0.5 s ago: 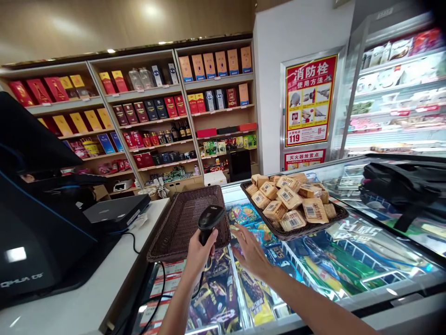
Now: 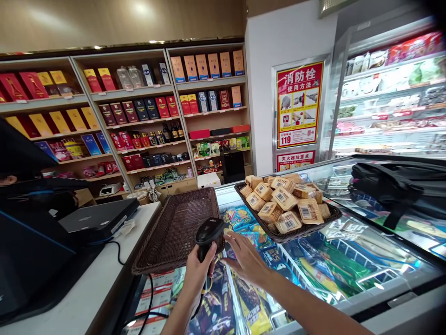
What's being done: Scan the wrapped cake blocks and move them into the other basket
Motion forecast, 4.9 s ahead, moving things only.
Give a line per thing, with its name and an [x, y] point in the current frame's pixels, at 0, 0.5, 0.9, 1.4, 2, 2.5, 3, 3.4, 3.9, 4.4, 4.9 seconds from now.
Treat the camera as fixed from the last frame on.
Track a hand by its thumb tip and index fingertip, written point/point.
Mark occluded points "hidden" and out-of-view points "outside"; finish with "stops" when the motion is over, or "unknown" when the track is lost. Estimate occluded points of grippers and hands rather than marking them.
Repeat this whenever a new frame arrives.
black handheld barcode scanner: [208, 238] [205, 239] [202, 236] [217, 245] [221, 246] [223, 234] [208, 216] [192, 208] [186, 210] [184, 202] [177, 203]
wrapped tan cake block: [284, 198] [284, 198] [284, 198] [284, 198] [284, 198] [284, 198] [284, 198] [283, 194] [233, 187] [218, 191] [217, 193]
left hand: [217, 244]/[214, 250] [212, 241]/[211, 249] [207, 240]/[208, 239] [221, 248]/[223, 247] [225, 252]/[225, 255] [222, 243]/[225, 240] [209, 223]/[210, 225] [196, 213]/[195, 217] [192, 213]/[191, 217] [188, 203]/[186, 210] [182, 203]/[180, 212]
right hand: [224, 258]/[223, 239] [236, 245]/[231, 232] [226, 258]/[224, 234] [226, 257]/[219, 244] [226, 255]/[222, 245] [226, 254]/[222, 242] [225, 256]/[226, 234] [282, 198]/[282, 189] [234, 195]/[238, 182] [220, 199]/[220, 186] [220, 200]/[220, 188]

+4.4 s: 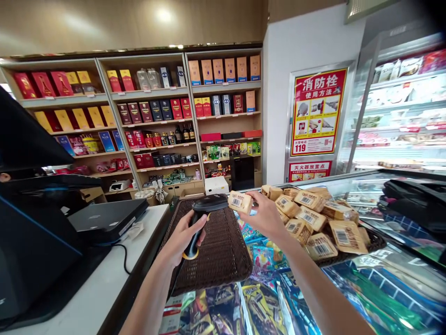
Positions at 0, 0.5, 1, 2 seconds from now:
black handheld barcode scanner: [204, 212] [197, 213] [204, 216] [179, 208]
wrapped tan cake block: [240, 202] [238, 203] [236, 203] [214, 226]
left hand: [210, 214]/[205, 221] [203, 214]/[198, 223] [210, 215]/[205, 228] [192, 214]/[184, 216]
right hand: [242, 211]/[242, 196] [241, 212]/[241, 198] [238, 212]/[239, 198] [230, 219]/[231, 207]

